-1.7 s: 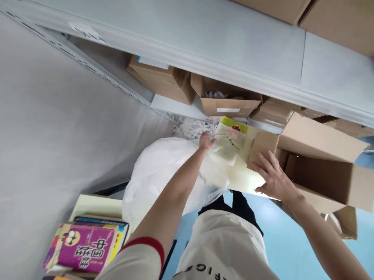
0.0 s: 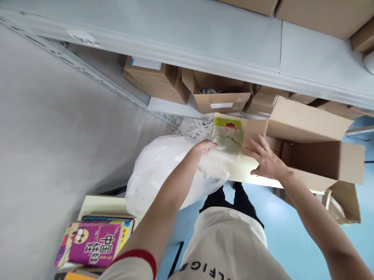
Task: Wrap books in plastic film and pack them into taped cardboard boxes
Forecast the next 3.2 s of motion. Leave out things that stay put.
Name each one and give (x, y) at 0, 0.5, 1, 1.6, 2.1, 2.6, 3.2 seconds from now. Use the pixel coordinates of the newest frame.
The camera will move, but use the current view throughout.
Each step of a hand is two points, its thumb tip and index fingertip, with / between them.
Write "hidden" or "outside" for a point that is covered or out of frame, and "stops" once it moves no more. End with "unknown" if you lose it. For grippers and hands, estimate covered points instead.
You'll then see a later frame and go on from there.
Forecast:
open cardboard box: (303, 152) (304, 156) (288, 149) (289, 149) (290, 150) (307, 155) (291, 143)
green-yellow book: (227, 135) (221, 116) (289, 98) (309, 146) (275, 146) stops
translucent plastic film sheet: (226, 142) (218, 133) (238, 124) (286, 139) (270, 146) stops
left hand: (220, 145)/(219, 143) (216, 136)/(217, 129) (254, 126)/(252, 111) (298, 141)/(300, 143) (293, 139)/(289, 117) (267, 133)/(261, 135) (255, 158)/(255, 152)
right hand: (252, 170)/(244, 150) (253, 173)/(249, 147) (313, 175)/(327, 153) unknown

